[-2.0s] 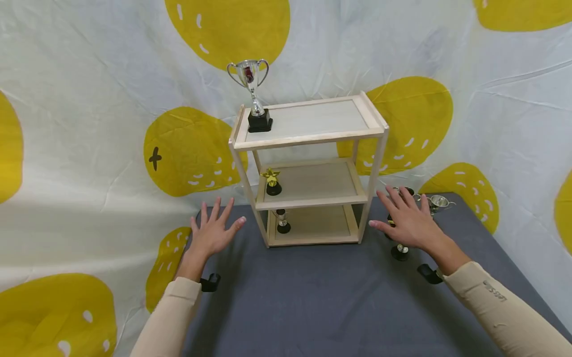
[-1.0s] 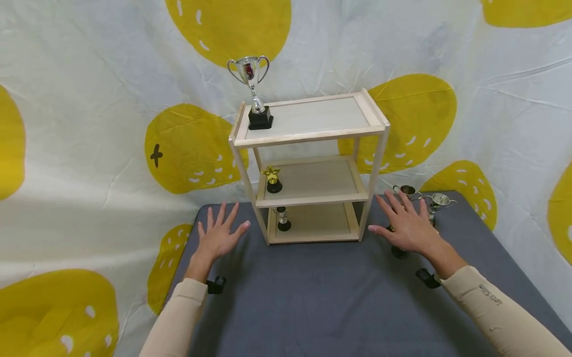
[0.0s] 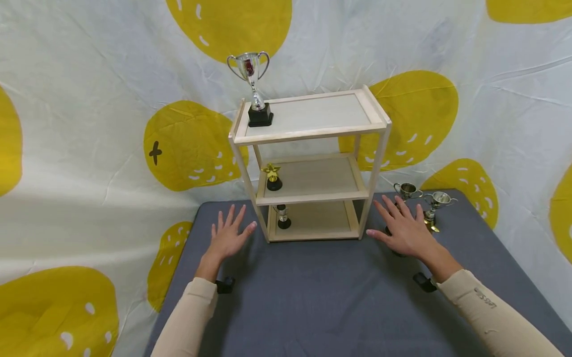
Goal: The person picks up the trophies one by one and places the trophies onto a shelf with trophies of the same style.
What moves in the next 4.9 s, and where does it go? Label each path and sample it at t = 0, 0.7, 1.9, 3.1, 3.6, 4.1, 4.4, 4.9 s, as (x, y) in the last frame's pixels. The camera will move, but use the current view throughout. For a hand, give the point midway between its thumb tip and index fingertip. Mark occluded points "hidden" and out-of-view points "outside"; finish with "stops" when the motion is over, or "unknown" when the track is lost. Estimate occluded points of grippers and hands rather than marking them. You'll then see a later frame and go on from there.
left hand: (255, 214) (253, 196) (257, 191) stops
right hand: (379, 217) (378, 218) (400, 218) (422, 227) (423, 231) (420, 232) (415, 232) (412, 230)

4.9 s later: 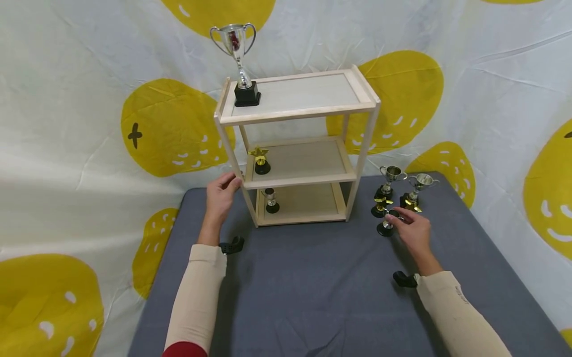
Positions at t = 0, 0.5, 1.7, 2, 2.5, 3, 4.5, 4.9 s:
small silver cup trophy: (387, 224) (387, 224) (383, 224) (380, 224) (374, 224) (367, 224) (347, 223) (341, 222)
right hand: (397, 213) (399, 212) (395, 213) (391, 212) (385, 213) (376, 213) (357, 212) (350, 211)

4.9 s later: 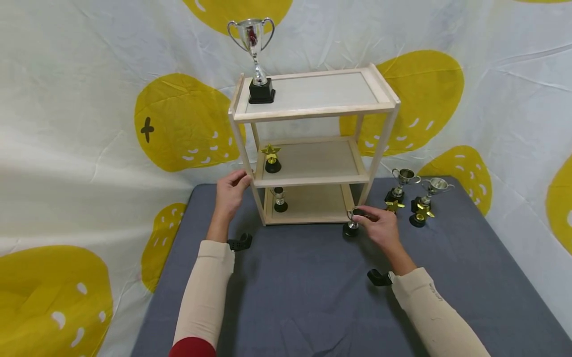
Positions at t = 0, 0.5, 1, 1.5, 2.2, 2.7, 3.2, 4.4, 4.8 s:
small silver cup trophy: (353, 224) (349, 223) (345, 221) (342, 221) (337, 221) (332, 219) (328, 218) (320, 215) (318, 213)
right hand: (361, 213) (358, 211) (353, 211) (349, 210) (344, 209) (339, 209) (334, 207) (325, 204) (323, 203)

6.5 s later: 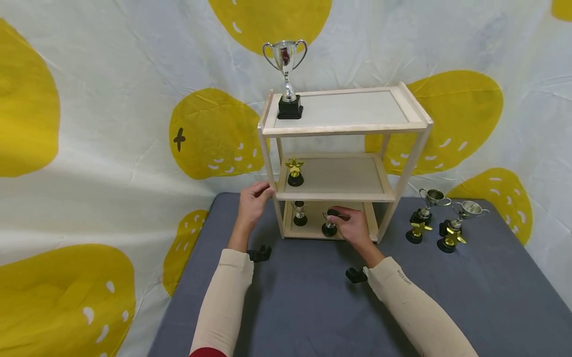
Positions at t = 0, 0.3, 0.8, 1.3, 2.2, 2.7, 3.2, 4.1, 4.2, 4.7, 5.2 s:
small silver cup trophy: (330, 224) (328, 223) (325, 221) (323, 219) stops
right hand: (335, 213) (333, 213) (330, 210) (328, 208) stops

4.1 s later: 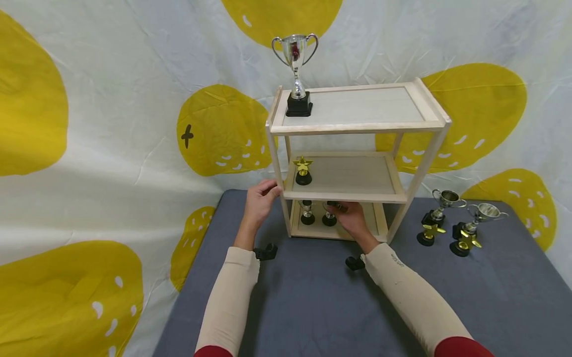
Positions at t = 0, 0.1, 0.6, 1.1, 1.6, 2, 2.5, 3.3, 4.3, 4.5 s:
right hand: (334, 204) (334, 204) (334, 204) (338, 204) (353, 210) (371, 221) (397, 236) (455, 240) (480, 234) (477, 235)

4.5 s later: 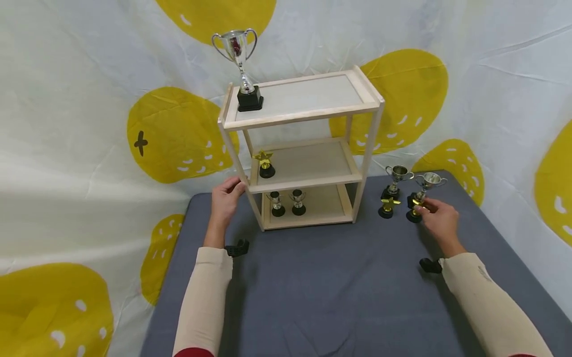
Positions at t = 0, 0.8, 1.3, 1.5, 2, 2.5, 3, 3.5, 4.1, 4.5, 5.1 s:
gold star trophy: (416, 210) (413, 210) (411, 211) (410, 212) (408, 211) (406, 211) (402, 212) (395, 211) (386, 212) (380, 212) (375, 209)
right hand: (426, 204) (426, 206) (423, 206) (422, 205) (422, 206) (420, 206) (416, 206) (409, 206) (401, 207) (394, 208) (387, 205)

